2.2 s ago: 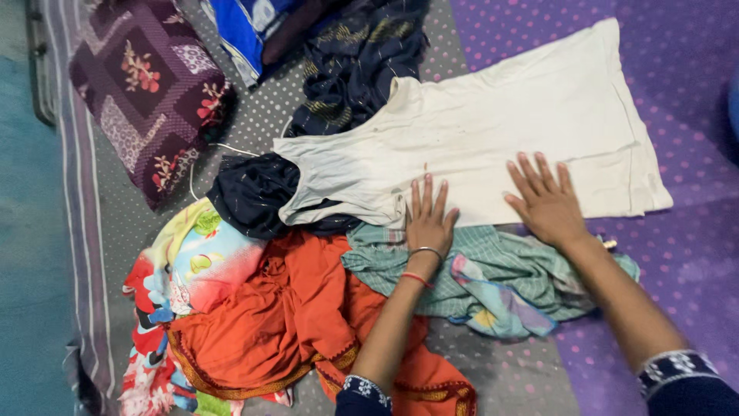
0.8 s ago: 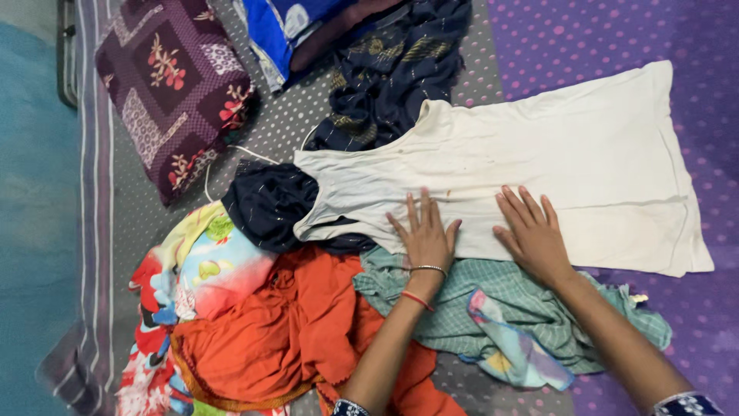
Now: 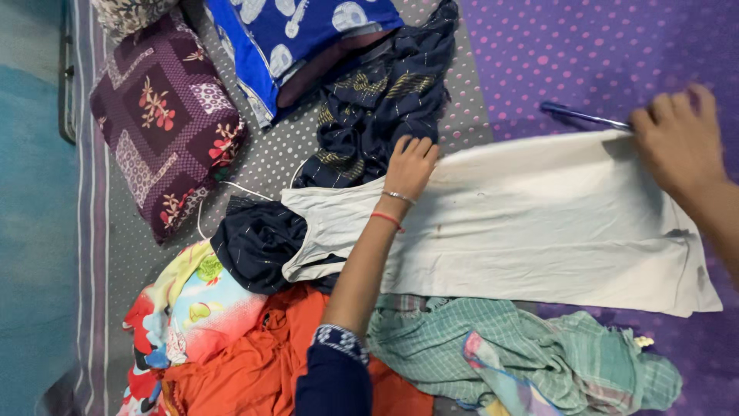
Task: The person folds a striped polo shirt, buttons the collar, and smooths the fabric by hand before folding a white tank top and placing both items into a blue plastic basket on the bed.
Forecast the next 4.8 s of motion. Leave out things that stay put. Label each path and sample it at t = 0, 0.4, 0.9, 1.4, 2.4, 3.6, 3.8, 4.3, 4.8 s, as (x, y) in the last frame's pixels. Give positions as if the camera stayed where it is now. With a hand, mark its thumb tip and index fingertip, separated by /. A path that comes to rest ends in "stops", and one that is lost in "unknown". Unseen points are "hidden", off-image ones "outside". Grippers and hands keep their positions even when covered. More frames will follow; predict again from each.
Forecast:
white tank top: (502, 222) (495, 235) (491, 238) (496, 237) (496, 237) (496, 237) (496, 237) (488, 236) (476, 236)
blue pen: (587, 117) (587, 117) (587, 117) (595, 69) (592, 75) stops
left hand: (436, 163)/(435, 150) (420, 209)/(423, 203) (432, 207)/(420, 192) (414, 187)/(419, 161) (480, 224)/(462, 188) (446, 207)/(416, 186) (448, 208)/(416, 187) (553, 249)/(536, 207) (543, 246)/(529, 208)
right hand: (646, 130)/(645, 125) (666, 185)/(667, 179) (664, 211)/(659, 205) (601, 117)/(606, 101) (497, 212)/(505, 179) (603, 189)/(620, 160) (606, 192)/(625, 159) (666, 224)/(707, 230) (639, 210)/(664, 212)

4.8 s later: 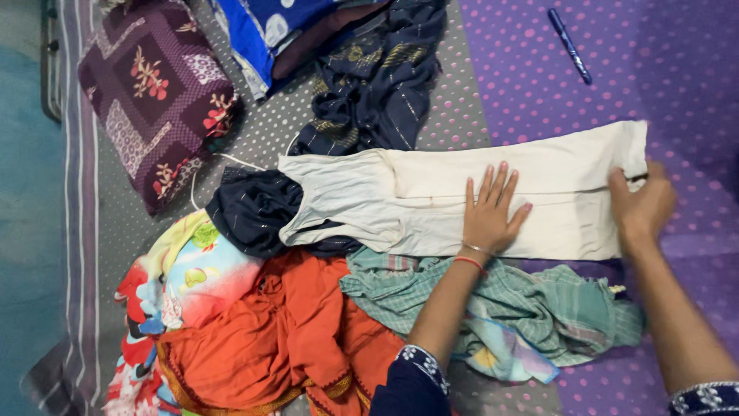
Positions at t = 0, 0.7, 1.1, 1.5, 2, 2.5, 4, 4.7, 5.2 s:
white tank top: (464, 202) (413, 208) (412, 205) (406, 204) (406, 205) stops
left hand: (527, 206)/(514, 171) (411, 185)/(417, 200) (407, 206)/(400, 188) (418, 187)/(418, 159) (396, 238)/(406, 236) (420, 160)/(404, 142) (434, 216)/(420, 173) stops
right hand: (612, 172)/(635, 174) (423, 201)/(422, 193) (462, 203)/(460, 182) (461, 204)/(464, 189) (463, 204)/(466, 191) (464, 205)/(465, 193) (425, 199)/(430, 171) (466, 165)/(478, 136) (449, 192)/(459, 164)

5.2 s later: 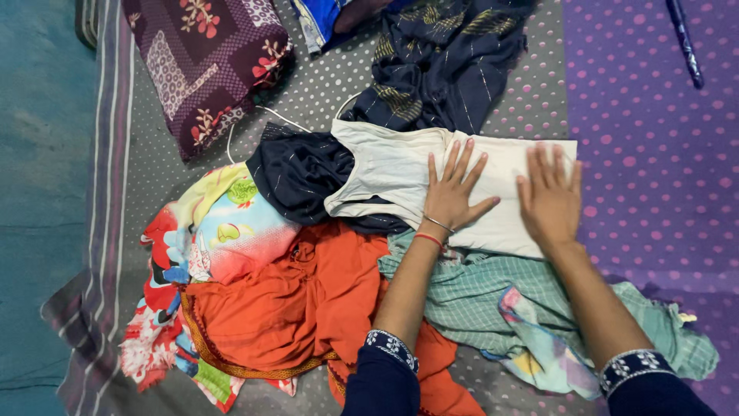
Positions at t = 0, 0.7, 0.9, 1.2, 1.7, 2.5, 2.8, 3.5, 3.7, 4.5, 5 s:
white tank top: (460, 188) (458, 188) (449, 188) (424, 180) (388, 182) (394, 197) (394, 198) (451, 237) (456, 253) (458, 252) (469, 251)
left hand: (498, 200)/(486, 152) (497, 199)/(485, 155) (475, 183)/(470, 155) (362, 198)/(391, 179) (346, 220)/(349, 219) (353, 226)/(354, 231) (358, 238)/(349, 237) (402, 287)/(414, 271) (416, 335)/(423, 327) (434, 299)/(422, 294) (422, 273)/(431, 274)
right hand: (522, 178)/(539, 149) (534, 196)/(535, 182) (526, 187)/(517, 177) (423, 186)/(428, 168) (358, 208)/(356, 188) (348, 164)/(346, 147) (414, 161)/(406, 150) (537, 288)/(511, 257) (534, 323)/(512, 298) (510, 286)/(515, 268) (440, 277)/(441, 275)

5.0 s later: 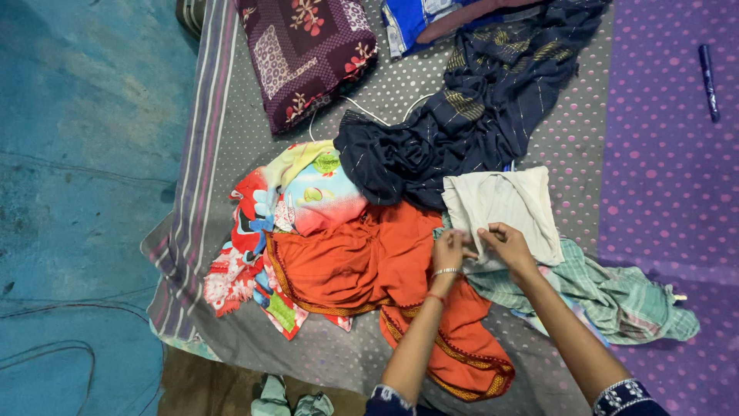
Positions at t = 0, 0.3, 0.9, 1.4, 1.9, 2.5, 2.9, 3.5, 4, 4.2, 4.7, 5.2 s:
white tank top: (502, 217) (501, 218) (501, 216) (501, 214) (495, 215) (509, 201) (549, 206) (631, 220) outside outside outside outside
left hand: (461, 232)/(467, 234) (465, 214)/(463, 207) (465, 212)/(463, 212) (467, 220)/(452, 220) (467, 214)/(450, 214) (456, 206)/(449, 202) (486, 212)/(479, 181) (559, 223)/(563, 182) (675, 240)/(682, 190) outside outside outside
right hand: (480, 232)/(480, 232) (476, 236)/(474, 234) (478, 247)/(479, 242) (491, 255)/(494, 238) (534, 219)/(552, 205) (569, 201)/(570, 201) (625, 212)/(633, 189) (728, 250)/outside outside outside outside outside

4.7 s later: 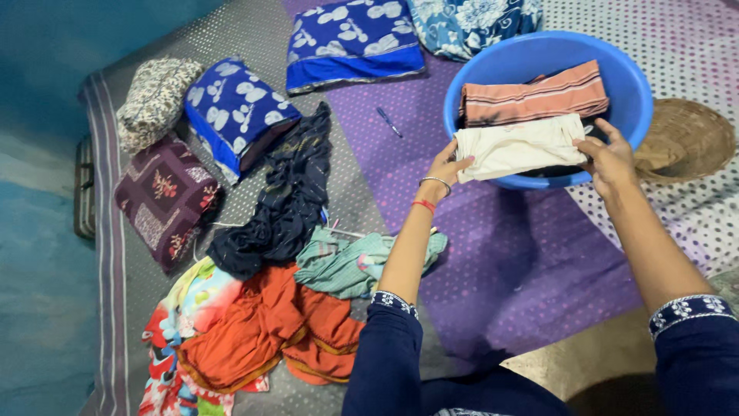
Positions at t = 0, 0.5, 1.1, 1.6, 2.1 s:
white tank top: (520, 148) (533, 143) (530, 149) (538, 142) (545, 151)
left hand: (474, 159)/(468, 136) (493, 154)/(479, 131) (504, 168)/(506, 146) (485, 168)/(481, 150) (452, 176)/(448, 155)
right hand: (577, 146)/(597, 120) (585, 141)/(612, 116) (572, 153)/(576, 132) (556, 152)/(558, 130) (503, 141)/(505, 113)

